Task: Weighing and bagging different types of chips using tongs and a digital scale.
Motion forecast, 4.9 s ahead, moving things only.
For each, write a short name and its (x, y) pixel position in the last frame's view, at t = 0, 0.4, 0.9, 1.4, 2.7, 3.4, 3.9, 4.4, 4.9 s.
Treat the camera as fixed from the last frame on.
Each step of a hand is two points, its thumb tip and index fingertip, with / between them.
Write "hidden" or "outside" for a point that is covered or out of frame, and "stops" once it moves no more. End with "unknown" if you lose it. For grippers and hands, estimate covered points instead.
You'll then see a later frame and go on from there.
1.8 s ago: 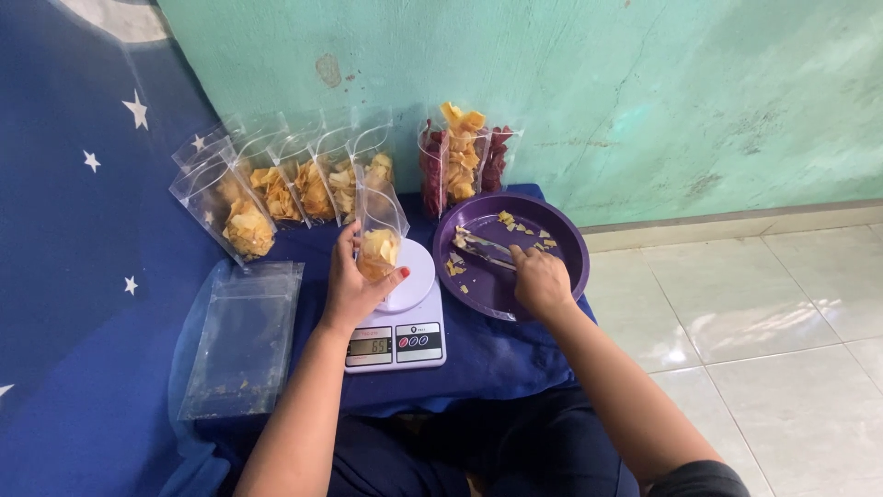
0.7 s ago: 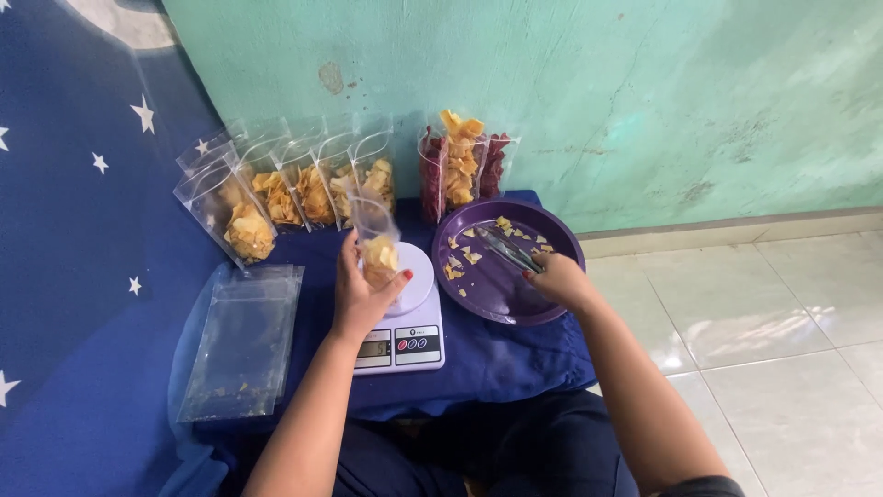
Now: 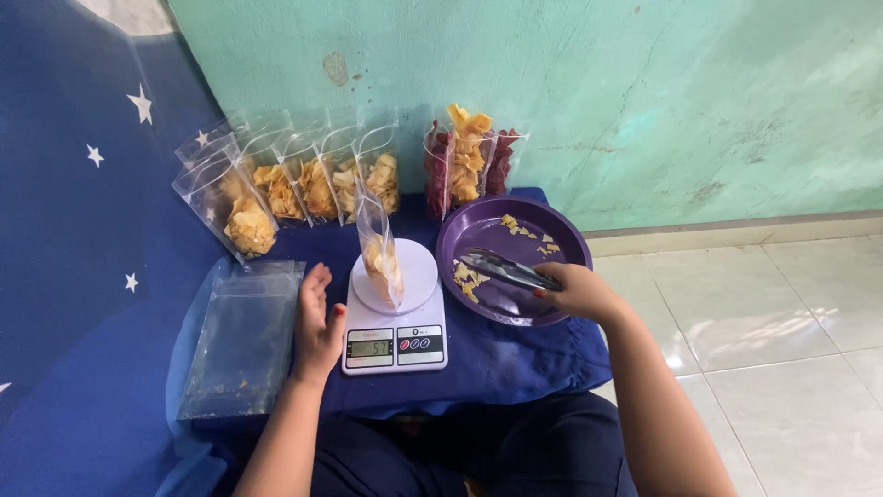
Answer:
metal tongs: (508, 271) (529, 283) (497, 267) (489, 260) (529, 196) (498, 200) (525, 198) (593, 268) (580, 271)
clear pouch of yellow chips: (379, 253) (379, 253) (379, 253) (379, 253) (419, 228) (424, 230) (388, 222) (380, 240) (376, 245)
left hand: (341, 306)/(319, 265) (307, 313)/(321, 286) (303, 311)/(327, 290) (306, 309)/(330, 292) (434, 272)/(404, 204) (442, 273)/(407, 207) (427, 247)/(356, 202) (397, 261)/(331, 223) (301, 313)/(312, 289)
right hand: (542, 297)/(534, 274) (575, 306)/(556, 271) (547, 268)/(522, 254) (533, 266)/(514, 250) (589, 210)/(572, 187) (559, 190)/(537, 187) (563, 231)/(566, 190) (571, 314)/(590, 288) (559, 310)/(585, 285)

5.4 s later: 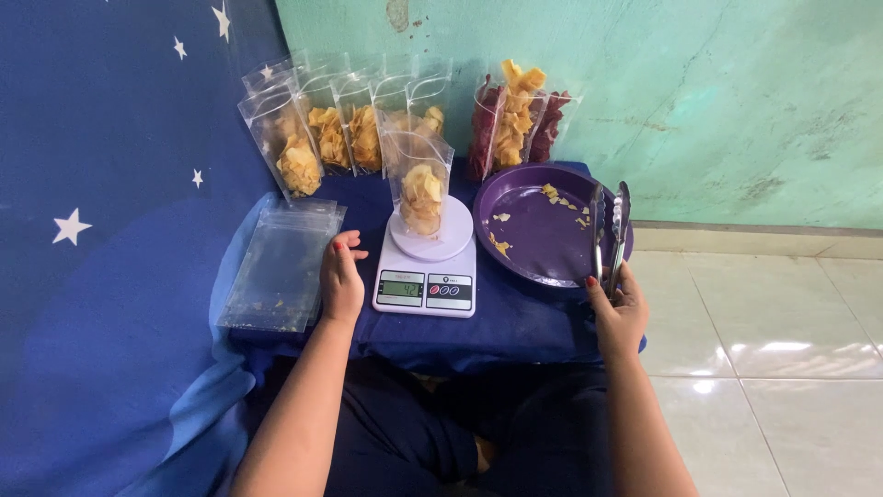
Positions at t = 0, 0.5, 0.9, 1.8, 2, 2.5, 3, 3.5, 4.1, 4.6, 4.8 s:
metal tongs: (608, 240) (603, 238) (596, 240) (537, 241) (531, 238) (526, 234) (531, 235) (567, 208) (557, 175) (564, 168) (570, 226)
clear pouch of yellow chips: (419, 185) (419, 185) (419, 185) (419, 185) (419, 185) (419, 185) (419, 185) (442, 170) (466, 180) (443, 178) (415, 188)
left hand: (334, 245)/(359, 236) (340, 244)/(365, 239) (342, 242)/(368, 242) (342, 243)/(370, 247) (342, 244)/(370, 246) (343, 244)/(370, 246) (440, 236)/(360, 181) (446, 215)/(409, 152) (456, 227)/(435, 167) (452, 218)/(413, 168) (445, 228)/(392, 175)
right hand: (590, 279)/(616, 258) (587, 278)/(613, 257) (588, 278)/(609, 256) (574, 250)/(560, 232) (570, 256)/(560, 234) (570, 249)/(560, 237) (569, 258)/(563, 239) (585, 246)/(592, 233) (578, 217)/(585, 195) (581, 212)/(592, 189) (584, 255)/(588, 217)

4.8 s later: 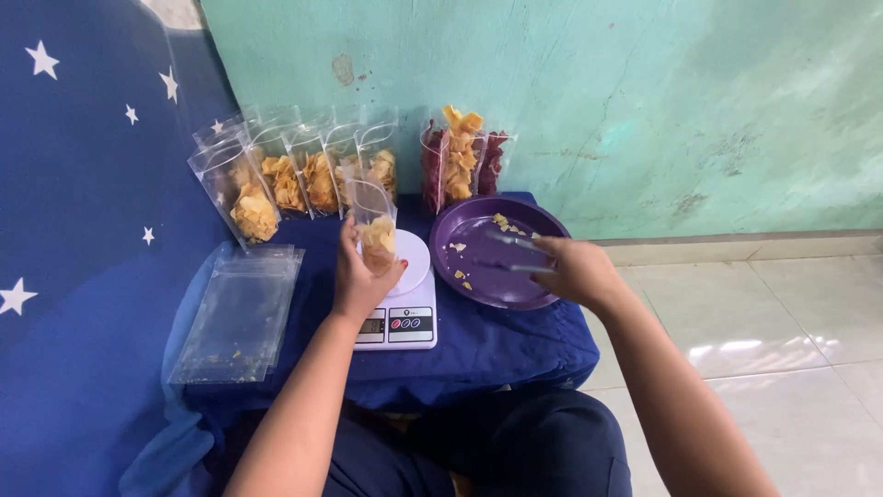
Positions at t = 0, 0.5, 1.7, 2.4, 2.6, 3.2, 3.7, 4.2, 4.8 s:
metal tongs: (521, 254) (491, 254) (481, 252) (480, 252) (492, 248) (490, 184) (484, 194) (504, 206) (481, 257)
clear pouch of yellow chips: (374, 229) (375, 237) (375, 237) (375, 237) (375, 237) (395, 218) (419, 207) (397, 210) (370, 224)
left hand: (405, 265)/(350, 218) (357, 282)/(313, 245) (309, 279)/(320, 260) (322, 277)/(322, 260) (371, 285)/(323, 246) (428, 238)/(367, 184) (445, 238)/(396, 184) (429, 233)/(366, 187) (404, 238)/(340, 198)
right hand: (537, 279)/(536, 244) (518, 273)/(511, 244) (520, 244)/(503, 241) (521, 258)/(505, 244) (532, 253)/(520, 241) (536, 214)/(525, 181) (515, 234)/(508, 199) (516, 241)/(523, 200) (518, 263)/(503, 252)

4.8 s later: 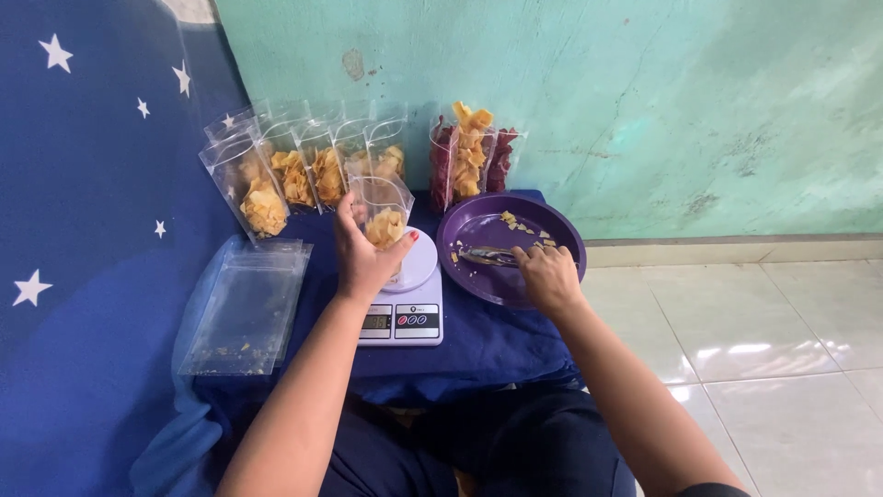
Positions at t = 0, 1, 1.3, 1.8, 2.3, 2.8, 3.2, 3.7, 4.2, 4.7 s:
metal tongs: (493, 255) (503, 200) (507, 255) (487, 257) (501, 239) (481, 208) (486, 198) (557, 273) (571, 265) (564, 270)
clear pouch of yellow chips: (382, 221) (414, 214) (400, 212) (399, 224) (403, 225) (409, 223) (395, 211) (385, 225) (392, 224) (405, 155)
left hand: (416, 235)/(353, 195) (432, 245)/(391, 186) (411, 245)/(374, 188) (407, 254)/(373, 197) (411, 255)/(378, 197) (419, 254)/(385, 194) (416, 235)/(368, 184) (418, 256)/(352, 215) (369, 265)/(367, 256) (396, 199)/(396, 201)
right hand: (531, 262)/(515, 251) (524, 243)/(532, 206) (547, 263)/(529, 248) (522, 260)/(511, 253) (538, 252)/(525, 238) (515, 240)/(506, 209) (501, 244)/(508, 209) (552, 307)/(576, 274) stops

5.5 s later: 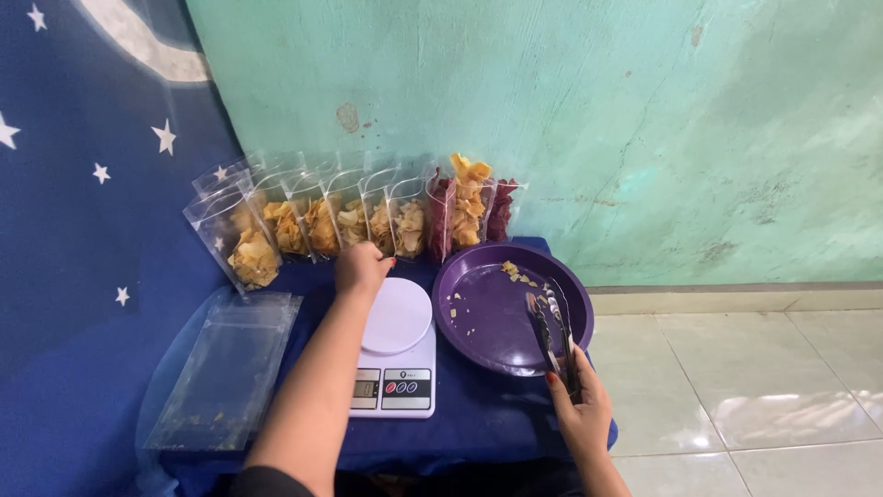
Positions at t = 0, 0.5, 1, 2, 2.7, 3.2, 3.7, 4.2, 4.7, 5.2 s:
metal tongs: (555, 338) (527, 339) (527, 343) (528, 346) (526, 340) (529, 347) (526, 345) (526, 345) (529, 343) (537, 344)
clear pouch of purple chips: (439, 215) (439, 215) (439, 215) (439, 215) (439, 215) (439, 215) (439, 215) (439, 215) (442, 210) (390, 215)
left hand: (390, 263)/(378, 265) (312, 348)/(309, 342) (314, 362)/(305, 365) (314, 362)/(306, 366) (313, 352)/(313, 348) (399, 274)/(396, 274) (410, 258)/(403, 255) (431, 262)/(409, 265) (440, 246)/(436, 250) (383, 257)/(382, 265)
right hand: (549, 377)/(571, 347) (530, 379)/(550, 344) (529, 380)/(547, 348) (529, 383)/(548, 350) (529, 384)/(549, 351) (535, 387)/(552, 353) (531, 386)/(551, 353) (531, 383)/(551, 351) (536, 385)/(555, 352) (538, 381)/(561, 350)

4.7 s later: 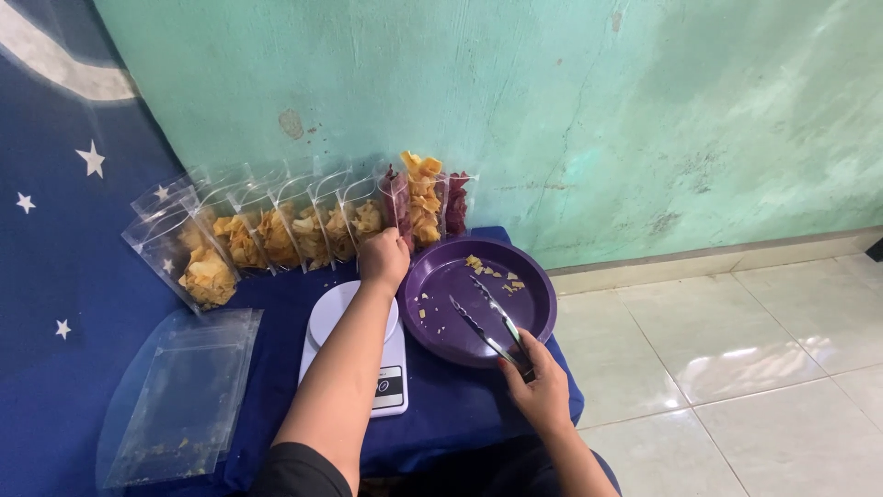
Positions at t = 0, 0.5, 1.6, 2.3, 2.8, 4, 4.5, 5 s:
metal tongs: (493, 324) (501, 325) (511, 355) (535, 335) (525, 341) (508, 332) (396, 357) (375, 358)
clear pouch of purple chips: (396, 204) (340, 212) (256, 348) (255, 304) (330, 286) stops
left hand: (399, 241)/(396, 245) (339, 256)/(338, 264) (294, 394)/(230, 338) (292, 339)/(285, 317) (345, 329)/(340, 304) (281, 349)/(295, 345) (281, 347)/(292, 359) (303, 352)/(301, 349)
right hand: (503, 364)/(518, 330) (505, 361)/(523, 328) (518, 399)/(530, 368) (534, 380)/(539, 354) (522, 388)/(530, 359) (506, 383)/(517, 351) (419, 412)/(426, 372) (392, 406)/(401, 369)

